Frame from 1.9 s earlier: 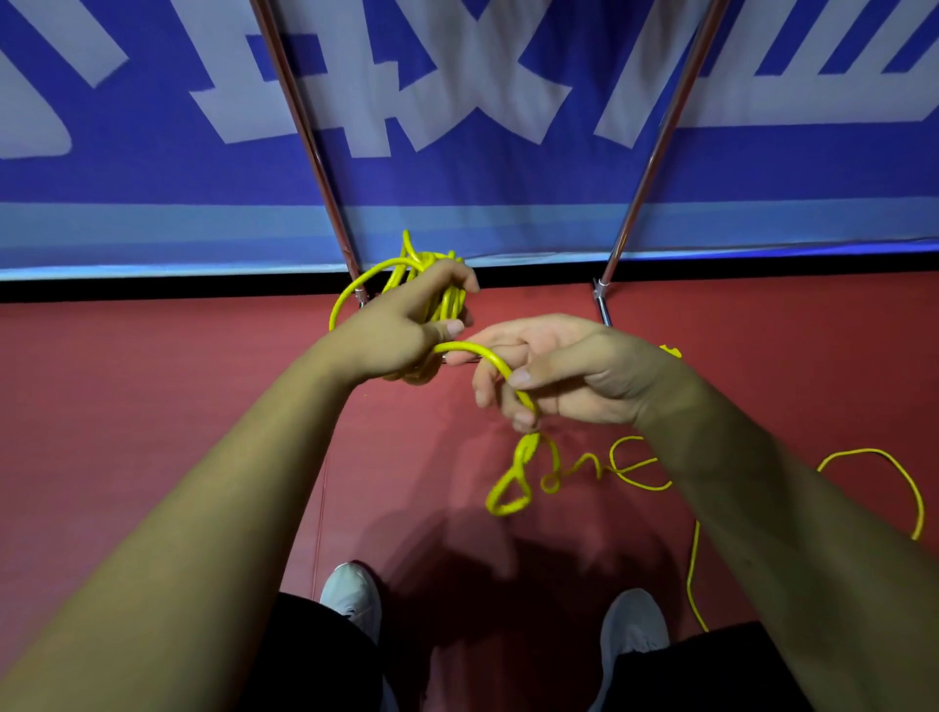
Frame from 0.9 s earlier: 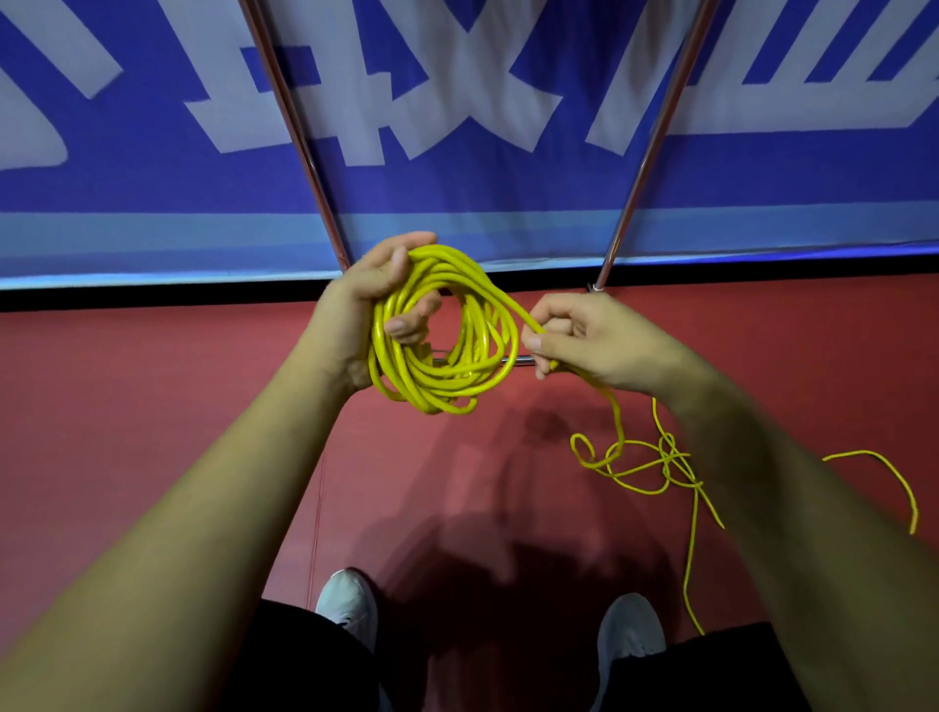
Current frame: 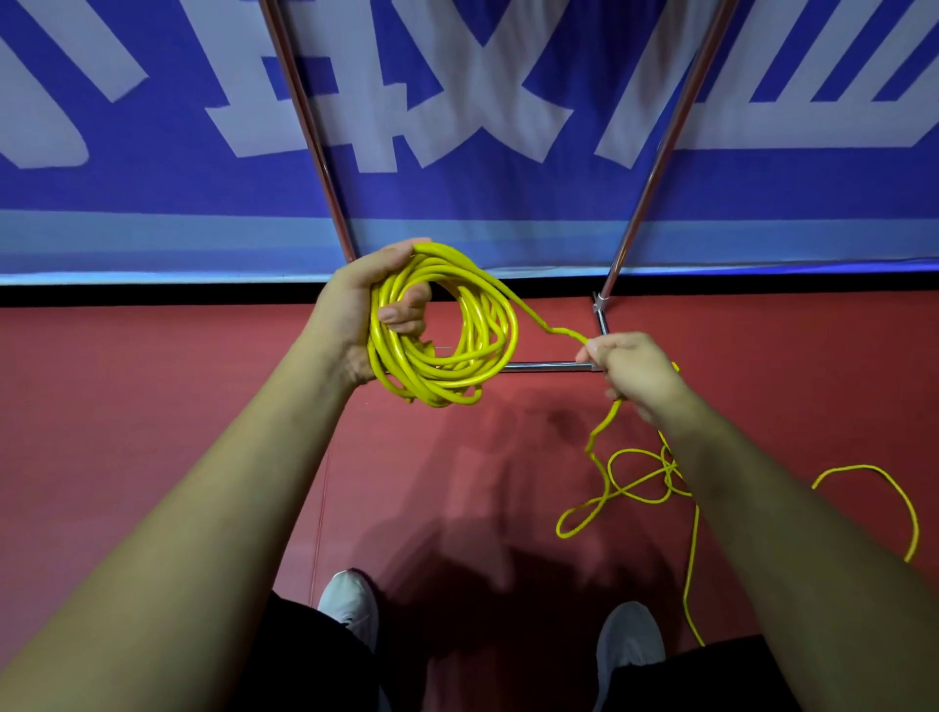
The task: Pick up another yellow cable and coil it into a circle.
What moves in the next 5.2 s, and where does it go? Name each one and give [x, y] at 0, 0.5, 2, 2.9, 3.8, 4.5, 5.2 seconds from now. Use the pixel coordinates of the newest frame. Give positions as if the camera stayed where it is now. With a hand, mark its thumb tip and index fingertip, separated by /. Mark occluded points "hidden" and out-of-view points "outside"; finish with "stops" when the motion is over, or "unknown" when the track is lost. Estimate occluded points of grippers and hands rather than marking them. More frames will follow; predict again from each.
yellow extension cable: [443, 329] [447, 351] [434, 352] [481, 412] [474, 338] [440, 298] [417, 312]
left hand: [409, 249]/[431, 250] [433, 267]/[453, 298] [460, 325]/[459, 283] [494, 386]/[522, 348] [446, 287]/[453, 260] [422, 259]/[404, 237] [439, 282]/[424, 267]
right hand: [593, 346]/[578, 359] [592, 319]/[580, 319] [494, 414]/[464, 407] [544, 335]/[560, 320] [549, 334]/[548, 364] [530, 376]/[517, 382] [483, 451]/[449, 408]

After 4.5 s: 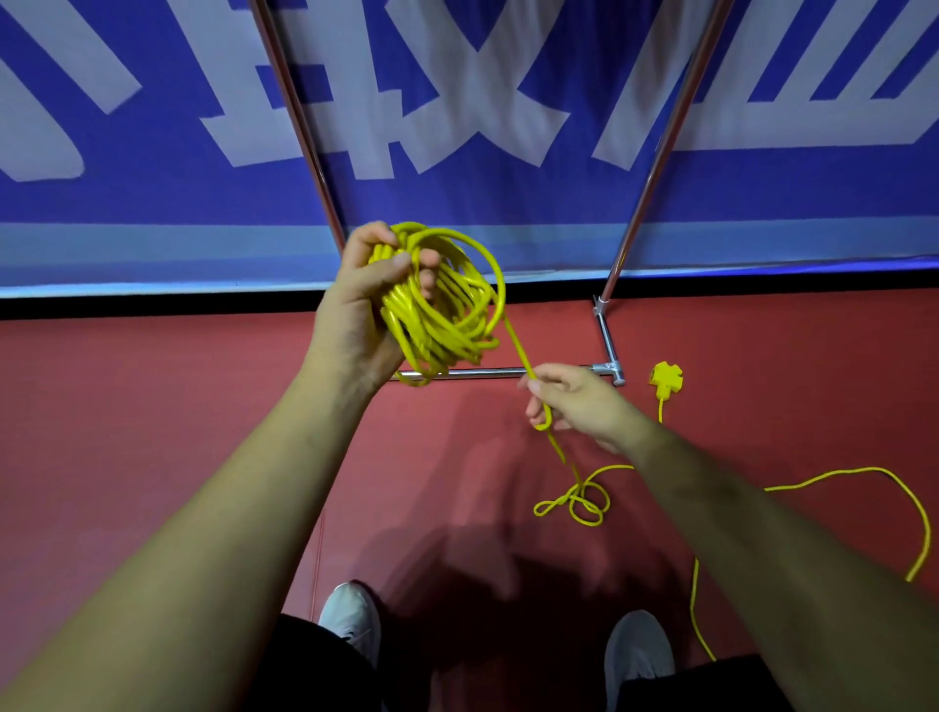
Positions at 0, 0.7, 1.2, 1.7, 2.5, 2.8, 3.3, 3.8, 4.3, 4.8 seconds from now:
yellow extension cable: [437, 305] [413, 320] [433, 340] [436, 328] [446, 350] [448, 356] [456, 388] [482, 389] [450, 389] [497, 417]
left hand: [417, 266]/[398, 244] [435, 289]/[419, 274] [426, 306]/[417, 285] [395, 281]/[388, 264] [472, 319]/[462, 302] [477, 334]/[471, 319] [495, 368]/[491, 354] [506, 418]/[510, 379] [466, 393]/[482, 368] [479, 395]/[538, 345]
right hand: [530, 383]/[517, 389] [483, 461]/[448, 418] [500, 398]/[499, 408] [555, 405]/[547, 418] [499, 437]/[478, 421] [505, 447]/[488, 442] [527, 410]/[501, 370] [536, 403]/[542, 377] [553, 369]/[548, 364] [567, 342]/[573, 340]

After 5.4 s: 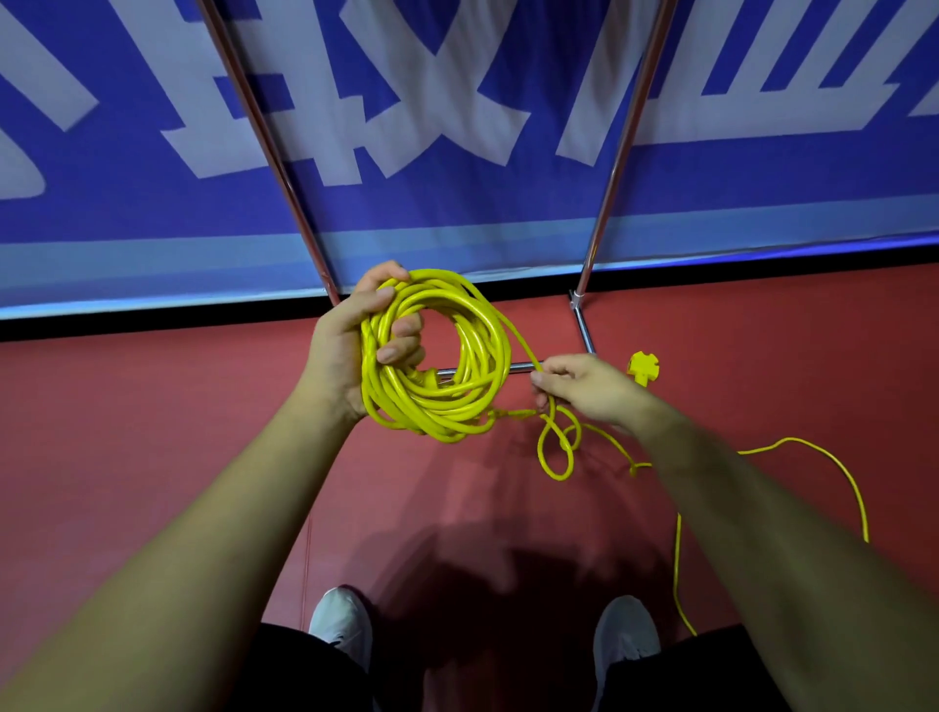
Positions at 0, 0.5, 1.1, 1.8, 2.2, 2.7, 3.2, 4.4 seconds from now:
yellow extension cable: [437, 360] [416, 330] [367, 318] [454, 450] [462, 416] [439, 361] [388, 345] [425, 340]
left hand: [403, 291]/[407, 277] [372, 277]/[356, 270] [384, 310]/[371, 280] [502, 416]/[502, 399] [462, 382]/[487, 331] [403, 307]/[409, 278] [348, 295]/[345, 281] [397, 282]/[373, 279]
right hand: [532, 376]/[537, 396] [502, 449]/[493, 455] [445, 474]/[436, 483] [505, 357]/[507, 367] [520, 358]/[514, 355] [527, 376]/[531, 378] [556, 371]/[550, 379] [455, 448]/[431, 437]

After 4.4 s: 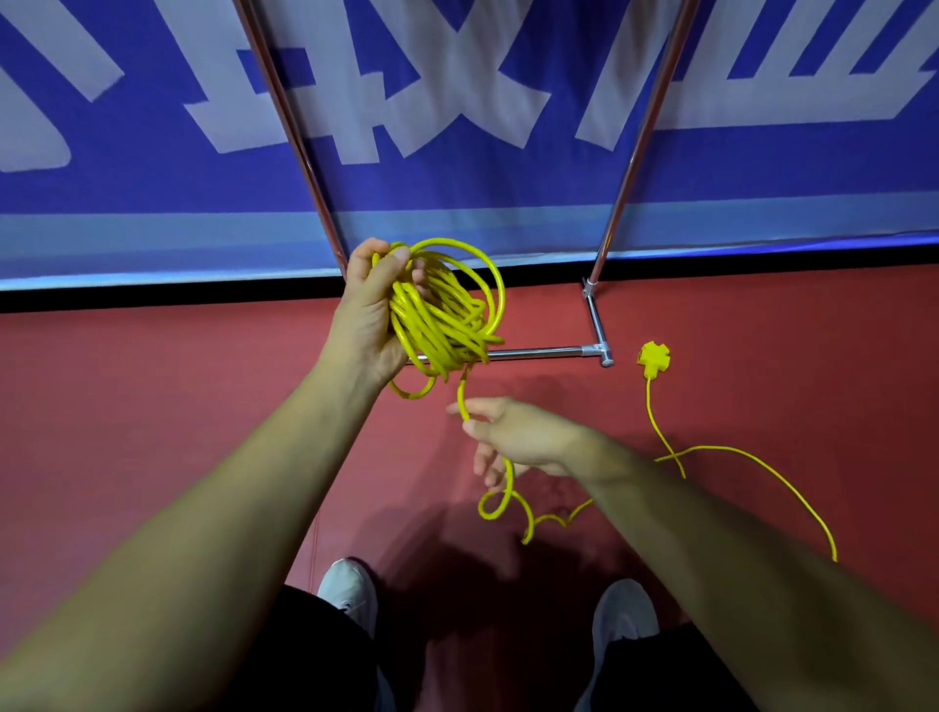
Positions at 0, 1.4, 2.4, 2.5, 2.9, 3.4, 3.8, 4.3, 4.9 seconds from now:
yellow extension cable: [440, 314] [474, 419] [475, 374] [475, 373] [517, 389] [498, 395] [504, 359] [523, 381] [479, 359]
left hand: [414, 255]/[391, 251] [524, 362]/[529, 357] [461, 322]/[493, 290] [461, 320]/[490, 290] [492, 372]/[498, 302] [487, 387]/[508, 333] [484, 343]/[486, 293] [493, 376]/[499, 334] [457, 337]/[472, 289]
right hand: [466, 423]/[443, 411] [529, 331]/[534, 310] [500, 352]/[486, 301] [502, 345]/[492, 313] [524, 356]/[510, 312] [507, 385]/[496, 295] [520, 350]/[514, 308] [536, 363]/[511, 327] [538, 291]/[525, 341]

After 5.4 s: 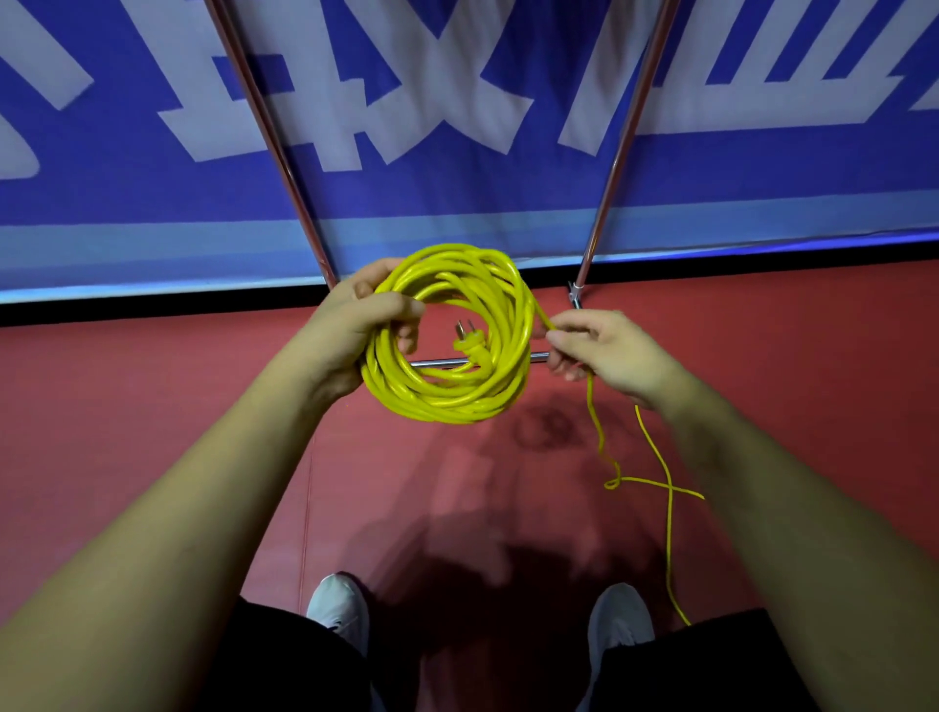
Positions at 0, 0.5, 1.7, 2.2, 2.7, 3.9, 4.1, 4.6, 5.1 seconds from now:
yellow extension cable: [450, 338] [435, 283] [456, 333] [455, 353] [429, 319] [462, 392] [465, 395] [475, 379] [467, 339]
left hand: [428, 315]/[431, 286] [392, 252]/[370, 211] [464, 308]/[452, 282] [471, 319]/[460, 280] [416, 287]/[400, 260] [490, 350]/[502, 326] [498, 401]/[510, 330] [468, 357]/[505, 305] [440, 299]/[447, 268]
right hand: [550, 339]/[539, 343] [505, 382]/[489, 393] [492, 376]/[463, 300] [513, 365]/[464, 313] [508, 377]/[522, 307] [503, 352]/[523, 341] [507, 346]/[519, 334] [539, 307]/[535, 318] [542, 345]/[535, 369]

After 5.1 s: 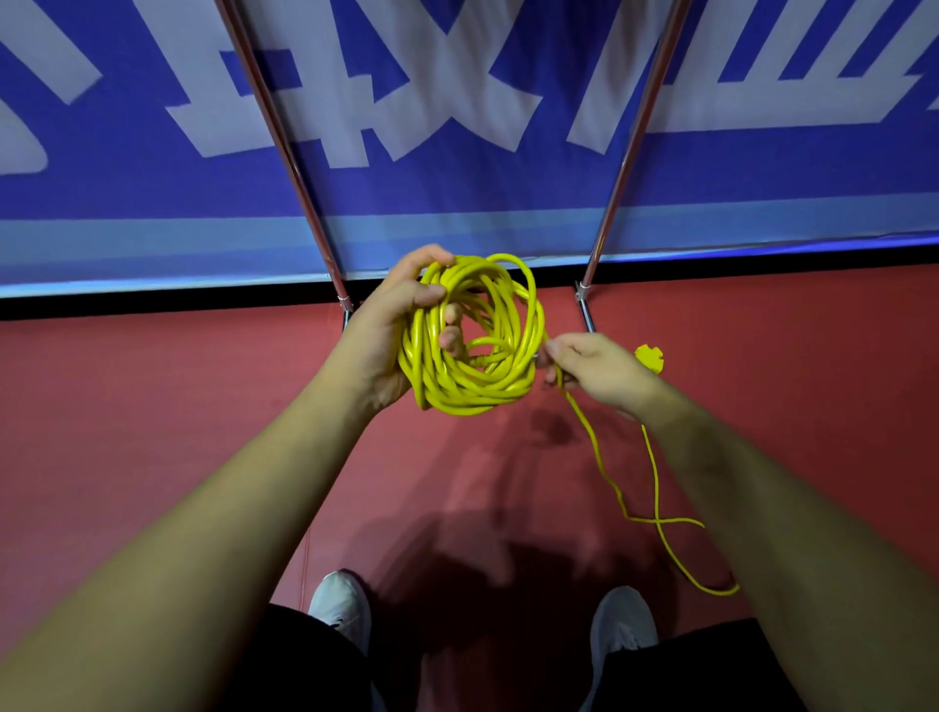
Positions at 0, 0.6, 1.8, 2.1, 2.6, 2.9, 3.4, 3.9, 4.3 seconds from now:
yellow extension cable: [472, 338] [412, 281] [409, 331] [434, 371] [466, 394] [459, 400] [445, 340] [412, 285] [393, 275]
left hand: [447, 298]/[453, 266] [380, 238]/[361, 214] [446, 303]/[441, 291] [480, 350]/[483, 329] [496, 369]/[512, 330] [481, 368]/[513, 323] [421, 287]/[451, 255] [376, 233]/[365, 212] [375, 234]/[348, 204]
right hand: [549, 344]/[541, 369] [495, 390]/[480, 405] [484, 412]/[449, 413] [494, 359]/[477, 364] [505, 318]/[523, 306] [524, 339]/[526, 331] [554, 353]/[557, 368] [490, 392]/[498, 402] [480, 425]/[451, 398]

